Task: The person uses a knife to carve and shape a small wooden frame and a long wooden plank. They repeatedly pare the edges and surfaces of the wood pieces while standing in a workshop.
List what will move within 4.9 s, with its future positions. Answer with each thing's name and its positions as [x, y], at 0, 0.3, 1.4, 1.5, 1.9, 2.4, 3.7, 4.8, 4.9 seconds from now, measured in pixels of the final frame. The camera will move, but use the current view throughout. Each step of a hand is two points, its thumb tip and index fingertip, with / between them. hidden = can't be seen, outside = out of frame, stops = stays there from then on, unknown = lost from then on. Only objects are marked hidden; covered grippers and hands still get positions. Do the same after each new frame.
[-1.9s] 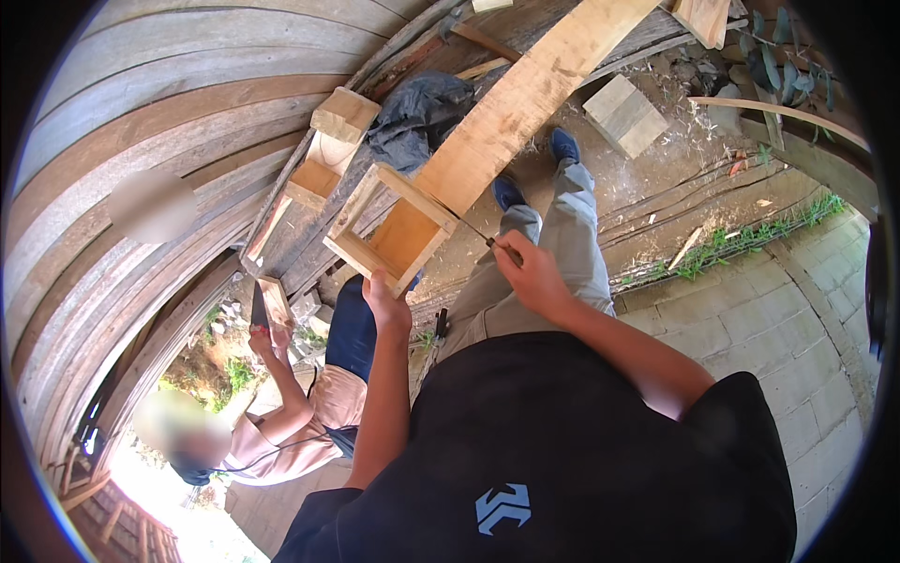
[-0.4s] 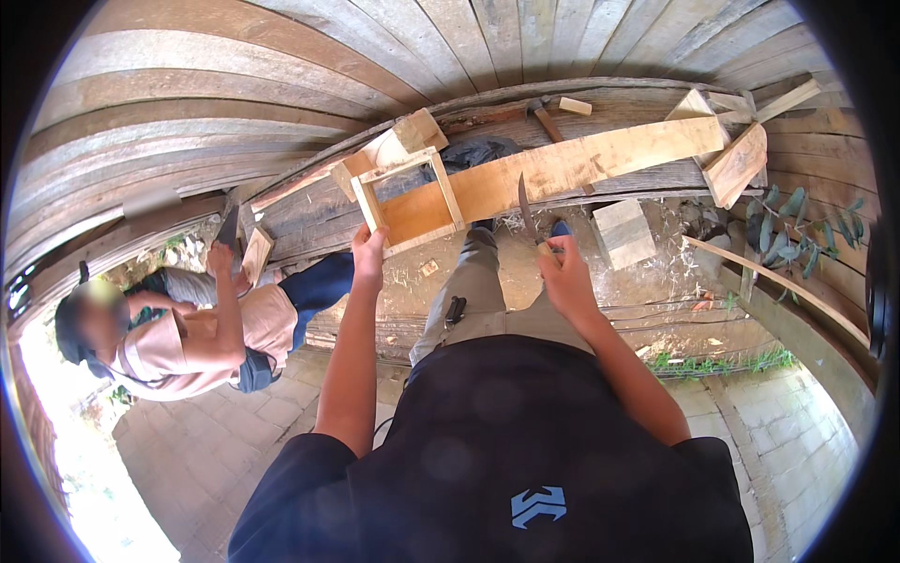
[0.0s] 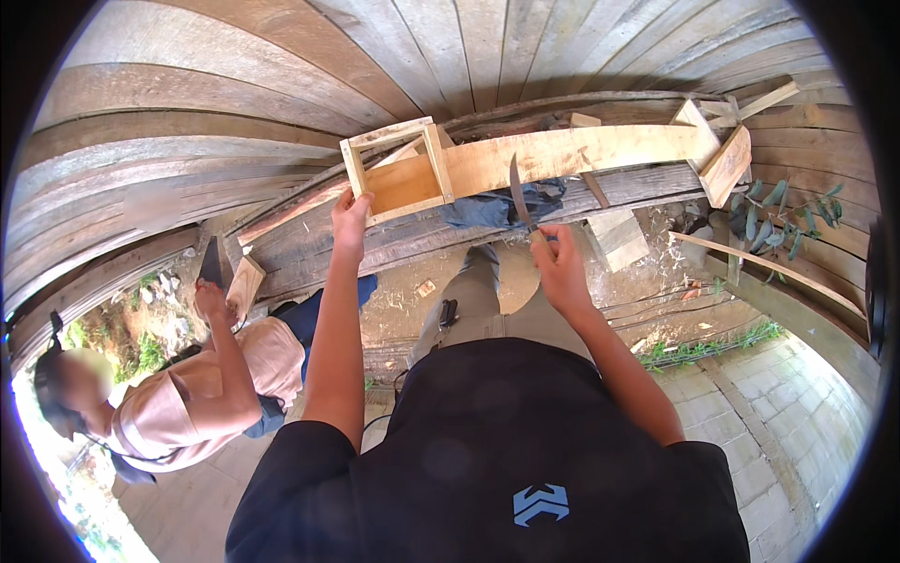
small square wooden frame: [398, 172] [395, 175] [385, 182] [385, 182] [387, 183] [398, 184] [402, 259] [410, 257] [411, 257]
knife with a wooden handle: [525, 211] [462, 196] [440, 182] [439, 181] [439, 178] [450, 182] [452, 257] [436, 248] [436, 248]
long thin wooden plank: [541, 155] [534, 155] [531, 158] [529, 157] [528, 159] [537, 162] [545, 214] [517, 219] [517, 218]
left hand: [370, 195]/[368, 189] [369, 197]/[369, 189] [360, 205]/[360, 198] [360, 205]/[361, 198] [363, 205]/[362, 197] [372, 207]/[372, 199] [384, 281]/[379, 276] [393, 279]/[379, 270] [395, 281]/[382, 273]
right hand: [537, 247]/[544, 234] [476, 224]/[482, 216] [451, 194]/[454, 202] [448, 194]/[453, 202] [444, 193]/[451, 202] [453, 197]/[460, 206] [463, 275]/[466, 266] [445, 266]/[448, 268] [446, 266]/[450, 268]

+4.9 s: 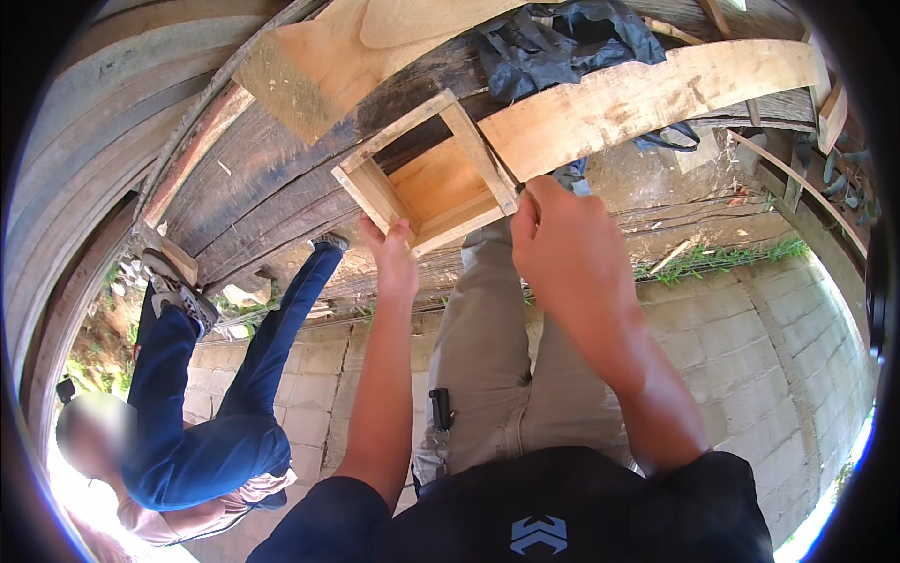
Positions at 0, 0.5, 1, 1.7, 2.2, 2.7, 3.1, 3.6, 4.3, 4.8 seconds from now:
knife with a wooden handle: [509, 175] [504, 173] [507, 175] [497, 168] [479, 145] [517, 168] [521, 173] [511, 179] [513, 188] [518, 191]
right hand: [539, 218]/[546, 220] [532, 206]/[538, 213] [530, 206]/[538, 209] [518, 218]/[523, 219] [492, 198]/[496, 196] [552, 189]/[560, 190] [550, 202]/[553, 202] [536, 219]/[544, 215] [536, 231]/[537, 209] [536, 227]/[537, 206]

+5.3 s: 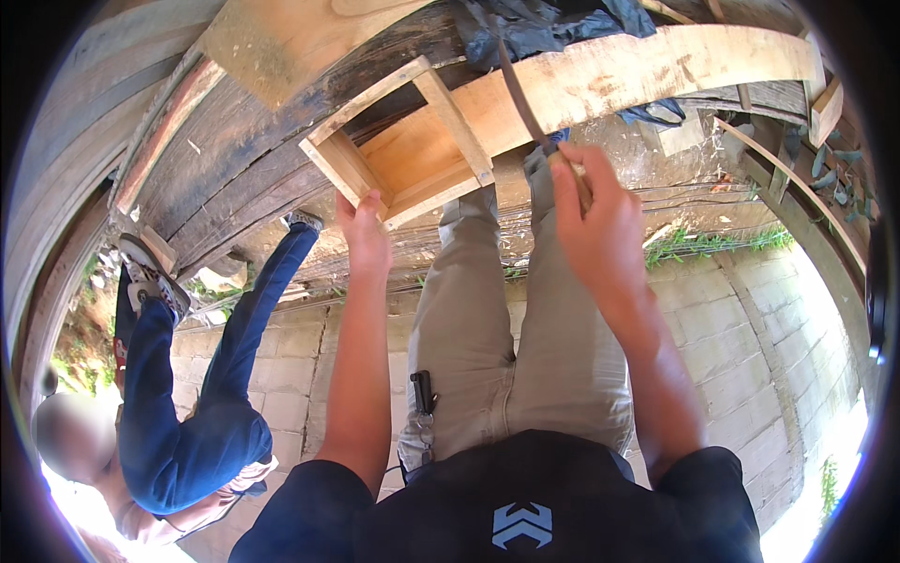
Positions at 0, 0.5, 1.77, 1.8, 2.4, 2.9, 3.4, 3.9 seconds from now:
small square wooden frame: [398, 144] [382, 145] [389, 148] [388, 149] [383, 147] [377, 147] stops
knife with a wooden handle: [534, 127] [518, 197] [510, 201] [510, 201] [513, 198] [505, 202] [516, 192] [521, 208]
long thin wooden plank: [598, 77] [592, 68] [588, 76] [588, 76] [579, 77] [578, 77] [578, 74] [565, 84]
left hand: [373, 194]/[351, 172] [376, 212]/[351, 191] [361, 202]/[342, 184] [358, 200]/[343, 184] [356, 200]/[338, 183] [354, 209]/[341, 194] [359, 203]/[339, 186] [341, 197]/[340, 181]
right hand: [563, 169]/[564, 157] [531, 224]/[534, 202] [526, 241]/[532, 233] [527, 242]/[534, 235] [525, 224]/[529, 207] [516, 235]/[519, 227] [533, 222]/[537, 213] [531, 240]/[531, 228]

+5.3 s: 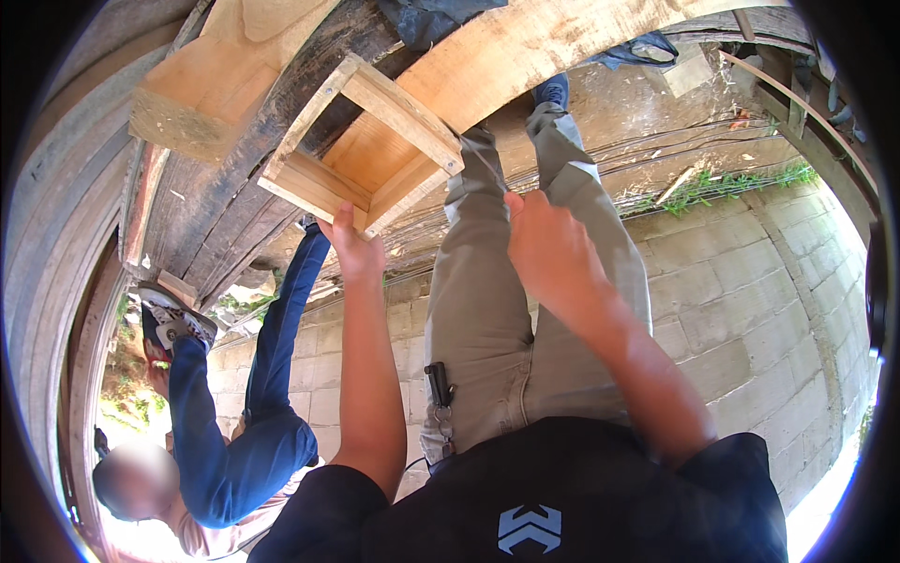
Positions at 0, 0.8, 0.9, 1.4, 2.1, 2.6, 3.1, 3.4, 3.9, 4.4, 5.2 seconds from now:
small square wooden frame: [361, 145] [361, 144] [361, 145] [358, 146] [357, 144] [350, 142] [352, 148] [346, 147] [320, 188] [233, 238] [212, 209]
knife with a wooden handle: [496, 184] [497, 169] [499, 172] [500, 176] [499, 167] [496, 175] [608, 138] [576, 139] [550, 127] [596, 125] [572, 117]
long thin wooden plank: [548, 34] [537, 38] [539, 37] [543, 34] [539, 34] [540, 26] [562, 19] [566, 12] [545, 24] stops
left hand: [340, 204]/[334, 192] [365, 214]/[337, 197] [368, 212]/[327, 197] [338, 205]/[328, 188] [367, 214]/[325, 196] [359, 209]/[327, 196] [327, 206]/[320, 184] [320, 205]/[334, 199] [305, 241]/[316, 222] [240, 277]/[248, 264] [372, 204]/[354, 205]
right hand: [512, 203]/[534, 223] [506, 187]/[513, 188] [511, 191]/[521, 195] [517, 196]/[536, 213] [516, 183]/[521, 187] [512, 210]/[529, 211] [627, 151]/[615, 191] [595, 155]/[583, 191] [570, 141]/[557, 177] [613, 146]/[591, 176] [588, 134]/[576, 154]

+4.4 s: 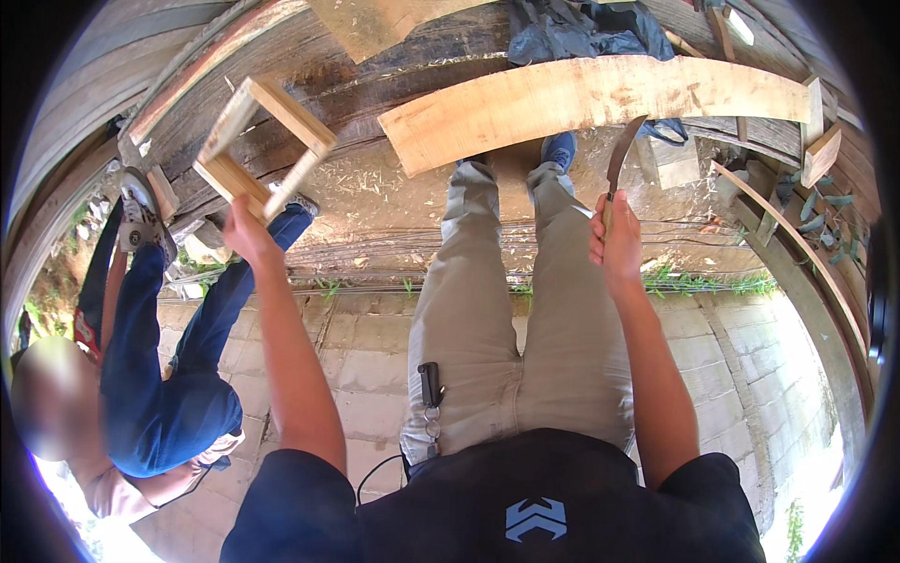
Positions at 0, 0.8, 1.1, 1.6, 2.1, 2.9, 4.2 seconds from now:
small square wooden frame: [264, 148] [258, 112] stops
knife with a wooden handle: [615, 172] [600, 160] [541, 141] [523, 127] [525, 130] [508, 116] [504, 113]
long thin wooden plank: [598, 91] [598, 91] [594, 97] [591, 99] [595, 100] [599, 89] [624, 100]
left hand: [241, 197]/[250, 192] [412, 172]/[387, 172] [425, 140]/[420, 150] [426, 133]/[428, 132] [427, 131]/[432, 127] [430, 130]/[433, 126] [439, 127]/[443, 128]
right hand: [623, 189]/[598, 210] [609, 174]/[591, 190] [560, 173]/[564, 169] [541, 153]/[550, 154] [544, 153]/[552, 152] [538, 131]/[545, 134] [511, 111]/[531, 113]

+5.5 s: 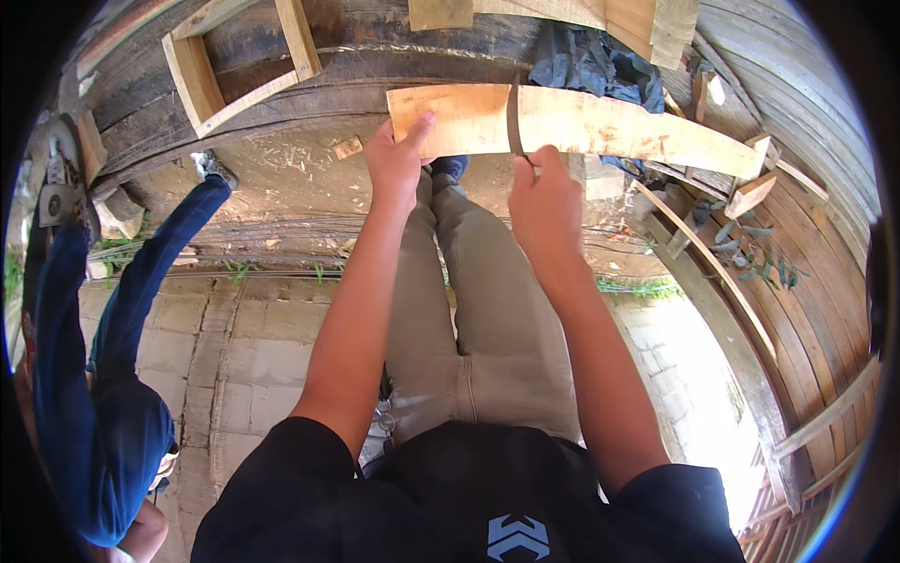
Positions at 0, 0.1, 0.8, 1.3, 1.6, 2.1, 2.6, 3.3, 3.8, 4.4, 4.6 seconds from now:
knife with a wooden handle: [516, 144] [524, 140] [520, 199] [499, 205] [502, 204] [514, 194] [495, 172] [492, 169] [486, 170] stops
left hand: [432, 114]/[428, 112] [428, 112]/[423, 111] [426, 110]/[412, 106] [428, 110]/[413, 105] [428, 110]/[414, 107] [428, 98]/[409, 96] [371, 95]/[342, 105] [453, 106]/[469, 51] [441, 119]/[480, 47] stops
right hand: [522, 163]/[532, 167] [535, 165]/[539, 170] [522, 227]/[521, 232] [499, 231]/[504, 237] [502, 231]/[507, 239] [520, 219]/[526, 234] [500, 205]/[506, 218] [490, 194]/[501, 209] [477, 194]/[492, 207] [479, 195]/[495, 209] [471, 197]/[487, 212]

